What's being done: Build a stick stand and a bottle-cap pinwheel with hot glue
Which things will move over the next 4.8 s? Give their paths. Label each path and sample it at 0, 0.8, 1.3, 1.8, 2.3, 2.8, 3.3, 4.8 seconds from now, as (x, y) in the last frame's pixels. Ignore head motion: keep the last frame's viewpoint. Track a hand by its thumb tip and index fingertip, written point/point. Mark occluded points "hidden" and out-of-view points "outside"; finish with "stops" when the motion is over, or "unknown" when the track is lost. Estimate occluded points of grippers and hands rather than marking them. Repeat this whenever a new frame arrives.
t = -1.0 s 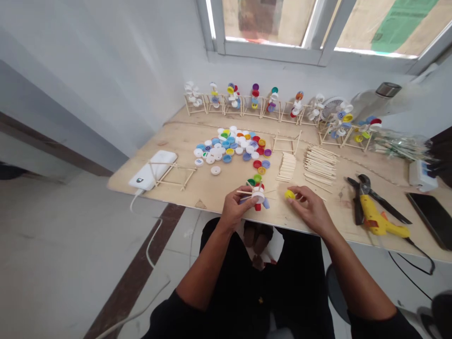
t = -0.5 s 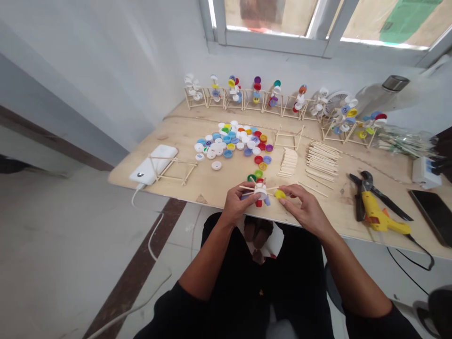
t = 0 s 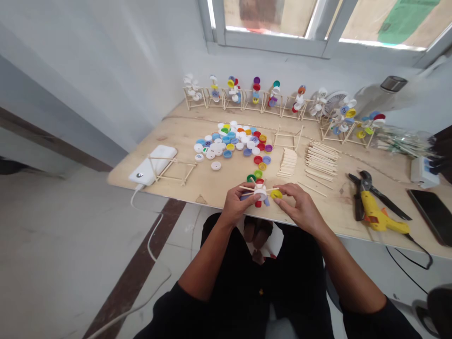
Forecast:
bottle-cap pinwheel with stick spokes: (261, 192) (260, 193) (270, 202) (271, 199) (254, 199) (236, 188) (255, 183) (258, 188)
yellow bottle cap: (276, 195) (275, 196) (282, 217) (280, 214) (264, 210) (248, 198) (265, 193) (269, 196)
dark green bottle cap: (251, 178) (251, 178) (251, 178) (251, 178) (251, 178) (252, 179) (272, 190) (273, 187)
lime green bottle cap: (258, 173) (258, 173) (258, 173) (258, 173) (258, 173) (267, 177) (278, 182) (278, 181)
left hand: (261, 197)/(257, 189) (260, 197)/(257, 189) (270, 209)/(268, 191) (268, 209)/(267, 193) (252, 204)/(249, 194) (236, 192)/(234, 185) (255, 185)/(252, 179) (257, 194)/(251, 184)
right hand: (276, 200)/(273, 190) (281, 199)/(277, 187) (277, 208)/(274, 206) (278, 204)/(273, 198) (280, 196)/(274, 189) (255, 189)/(250, 183) (281, 200)/(275, 192) (350, 220)/(347, 211)

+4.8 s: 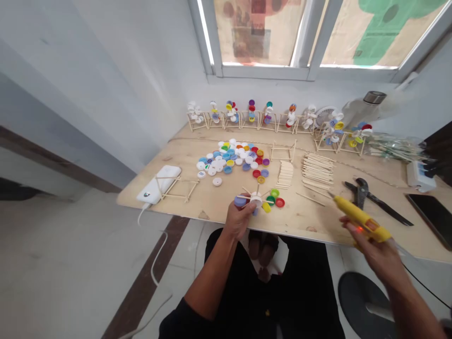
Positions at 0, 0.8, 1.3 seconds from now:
yellow hot glue gun: (364, 222) (293, 228) (293, 228)
right hand: (347, 227)/(344, 218) (286, 232)/(290, 236) (285, 232)/(290, 237)

